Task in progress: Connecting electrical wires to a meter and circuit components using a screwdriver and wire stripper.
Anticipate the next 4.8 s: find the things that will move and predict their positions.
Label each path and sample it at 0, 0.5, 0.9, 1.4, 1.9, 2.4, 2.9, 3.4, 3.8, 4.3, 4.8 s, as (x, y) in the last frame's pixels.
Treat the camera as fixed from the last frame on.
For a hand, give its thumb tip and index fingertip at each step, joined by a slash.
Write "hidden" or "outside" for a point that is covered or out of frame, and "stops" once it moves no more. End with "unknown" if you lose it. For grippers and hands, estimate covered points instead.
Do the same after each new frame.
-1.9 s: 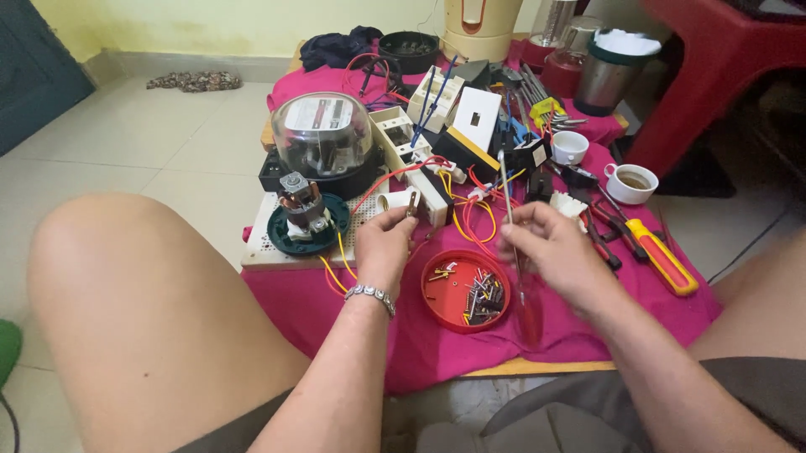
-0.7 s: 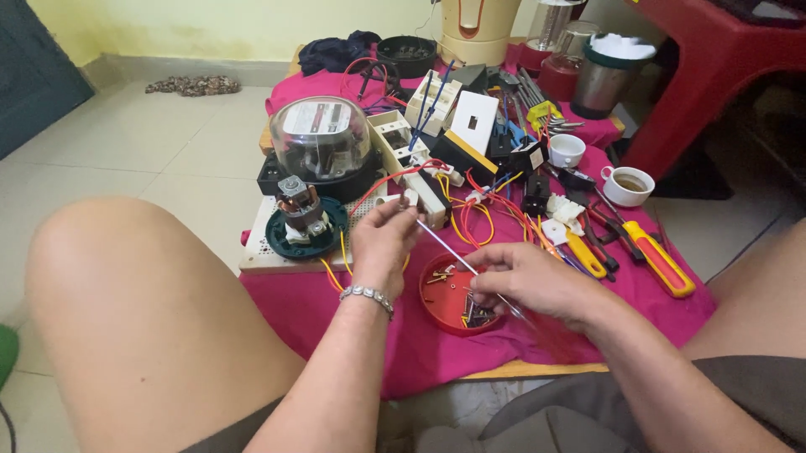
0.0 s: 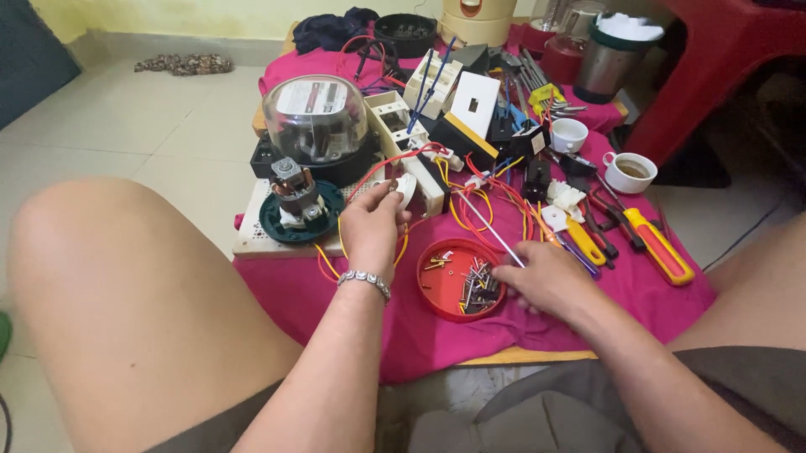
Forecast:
long screwdriver with red handle: (526, 269) (533, 260) (509, 274) (501, 277) (500, 276) (494, 280) (492, 286) (497, 290) (502, 291) (508, 293) (511, 291)
small brass terminal pin: (393, 181) (417, 199) (412, 193) (413, 192) (419, 194) (420, 195) (418, 199) (421, 204) (422, 202) (438, 205) (438, 209)
left hand: (398, 194)/(389, 186) (416, 219)/(415, 205) (410, 214)/(408, 202) (407, 210)/(412, 190) (409, 212)/(417, 195) (410, 199)/(415, 197) (410, 201)/(413, 203) (412, 206)/(414, 207) (414, 209)/(418, 207) (429, 215)/(439, 208) (429, 225)/(442, 208)
right hand: (502, 280)/(507, 275) (522, 265)/(521, 246) (513, 279)/(505, 255) (505, 281)/(491, 261) (508, 276)/(486, 265) (503, 270)/(487, 288) (494, 281)/(483, 295) (492, 298)/(475, 281) (501, 289)/(488, 302) (506, 293)/(500, 306) (508, 288)/(500, 294)

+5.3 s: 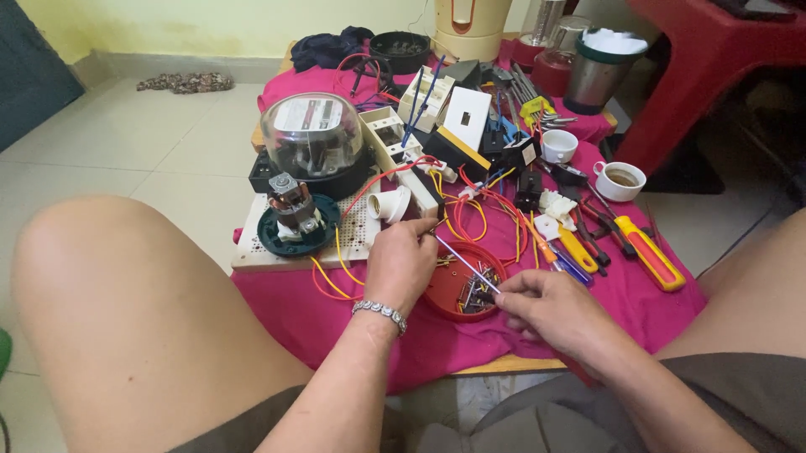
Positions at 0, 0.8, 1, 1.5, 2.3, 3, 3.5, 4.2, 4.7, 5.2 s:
long screwdriver with red handle: (511, 306) (522, 313) (524, 314) (522, 319) (527, 319) (523, 316) (522, 318) (528, 317) (523, 270) (512, 264)
small brass terminal pin: (436, 226) (445, 228) (446, 225) (447, 227) (449, 230) (451, 233) (451, 235) (456, 234) (451, 230) (461, 240)
left hand: (425, 241)/(438, 225) (434, 242)/(444, 230) (436, 239)/(445, 224) (430, 233)/(450, 227) (436, 236)/(453, 233) (436, 240)/(454, 233) (437, 243)/(455, 232) (439, 241)/(457, 229) (435, 242)/(449, 223) (448, 245)/(459, 227)
right hand: (502, 302)/(499, 298) (499, 299)/(498, 303) (507, 295)/(498, 300) (500, 306)/(503, 296) (505, 293)/(497, 294) (495, 298)/(496, 291) (501, 296)/(497, 287) (499, 302)/(498, 291) (495, 229)/(492, 234) (475, 236)/(473, 230)

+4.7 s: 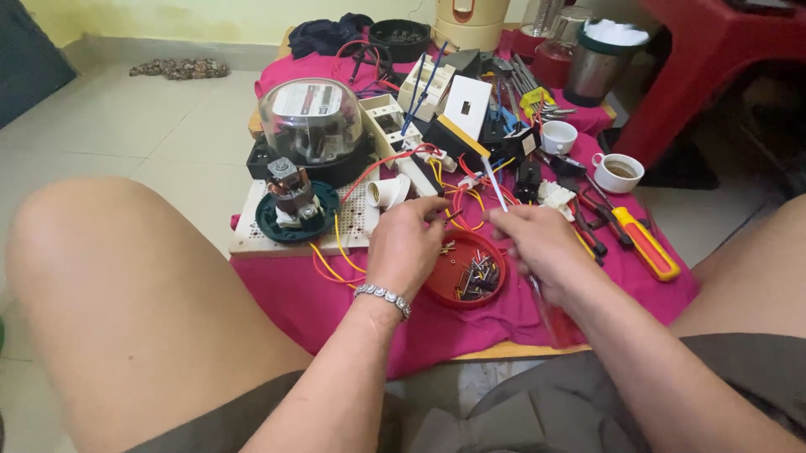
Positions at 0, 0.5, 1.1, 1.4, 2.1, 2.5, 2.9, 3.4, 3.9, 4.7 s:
long screwdriver with red handle: (523, 257) (511, 251) (510, 254) (516, 255) (519, 254) (519, 255) (515, 253) (514, 251) (517, 257) (501, 277)
small brass terminal pin: (451, 216) (462, 226) (460, 232) (470, 227) (477, 225) (474, 226) (468, 229) (470, 226) (442, 207) (418, 185)
yellow motor wire: (348, 260) (348, 260) (348, 260) (348, 260) (401, 231) (341, 240) (352, 264) (352, 264) (350, 262) (346, 252)
left hand: (435, 229)/(450, 210) (448, 232)/(459, 214) (446, 238)/(462, 217) (446, 233)/(468, 213) (387, 214)/(399, 192) (396, 227)/(411, 211) (447, 218)/(448, 222) (458, 230)/(458, 227) (437, 211)/(435, 208) (415, 203)/(411, 192)
right hand: (496, 216)/(492, 222) (475, 223)/(473, 217) (473, 222)/(475, 218) (484, 219)/(485, 218) (488, 217)/(490, 218) (487, 218)/(489, 219) (481, 218)/(483, 219) (481, 217)/(481, 216) (488, 204)/(478, 216) (472, 247)/(460, 231)

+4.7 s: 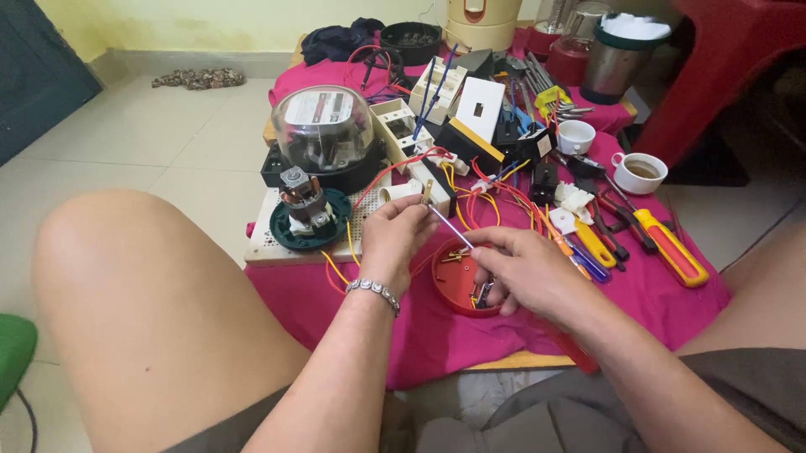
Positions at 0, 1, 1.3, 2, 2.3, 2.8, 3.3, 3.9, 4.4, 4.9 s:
long screwdriver with red handle: (511, 286) (512, 289) (512, 289) (511, 283) (510, 283) (512, 285) (512, 289) (516, 288) (519, 291) (540, 268)
small brass terminal pin: (427, 193) (434, 199) (433, 199) (433, 197) (433, 198) (434, 199) (437, 198) (442, 199) (440, 200) (478, 219)
left hand: (423, 210)/(420, 199) (421, 216)/(428, 204) (420, 218)/(428, 205) (421, 216)/(430, 203) (421, 217)/(431, 205) (427, 219)/(434, 205) (428, 219)/(434, 206) (433, 218)/(443, 200) (431, 221)/(436, 204) (470, 235)/(468, 223)
right hand: (482, 255)/(469, 238) (483, 255)/(470, 244) (485, 255)/(470, 246) (483, 252)/(479, 258) (476, 256)/(479, 254) (470, 259)/(478, 254) (476, 252)/(474, 257) (486, 248)/(476, 256) (482, 246)/(474, 259) (511, 212)/(501, 217)

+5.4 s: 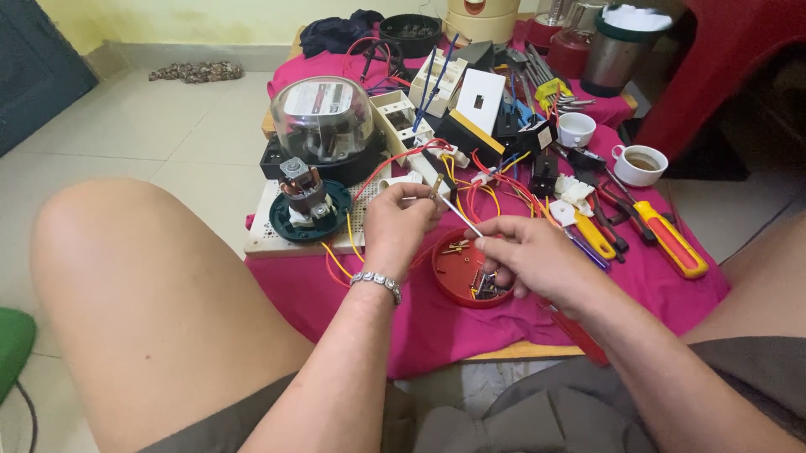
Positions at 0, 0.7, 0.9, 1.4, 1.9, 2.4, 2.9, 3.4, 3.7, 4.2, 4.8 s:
long screwdriver with red handle: (521, 277) (519, 281) (517, 281) (519, 280) (519, 280) (519, 281) (521, 285) (522, 286) (523, 292) (527, 293) (521, 297)
small brass terminal pin: (436, 187) (441, 191) (442, 190) (445, 190) (446, 191) (445, 191) (447, 194) (450, 195) (451, 196) (455, 203) (450, 196)
left hand: (431, 211)/(431, 194) (436, 209)/(440, 198) (433, 210)/(440, 199) (435, 209)/(442, 198) (435, 210)/(441, 199) (433, 212)/(440, 197) (435, 212)/(442, 197) (438, 212)/(446, 199) (439, 212)/(448, 198) (451, 212)/(450, 206) (446, 197)/(445, 197)
right hand: (485, 244)/(481, 233) (483, 244)/(476, 239) (482, 244)/(474, 241) (482, 237)/(478, 245) (476, 240)/(477, 247) (482, 239)/(476, 249) (474, 241)/(477, 241) (480, 244)/(475, 244) (479, 242)/(468, 248) (484, 248)/(476, 249) (476, 245)/(465, 247)

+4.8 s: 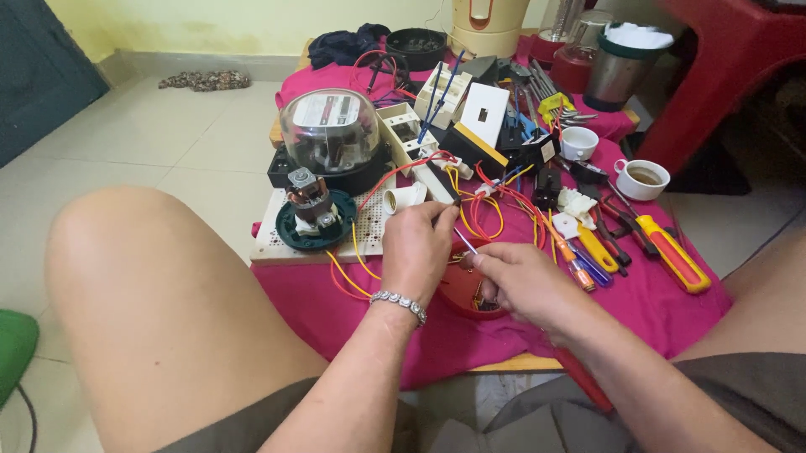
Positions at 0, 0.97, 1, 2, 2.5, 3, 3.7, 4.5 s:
long screwdriver with red handle: (526, 312) (522, 313) (523, 312) (530, 306) (528, 323) (535, 319) stops
small brass terminal pin: (456, 210) (458, 199) (458, 199) (468, 201) (470, 201) (476, 204) stops
left hand: (452, 211)/(451, 211) (454, 201)/(457, 199) (455, 201)/(458, 199) (463, 206)/(468, 199) (470, 208)/(474, 203) stops
right hand: (482, 259)/(470, 260) (480, 243)/(472, 254) (479, 244)/(474, 254) (484, 245)/(477, 248) (486, 239)/(481, 247) (488, 238)/(481, 251) (488, 239)/(483, 250) (485, 237)/(486, 247)

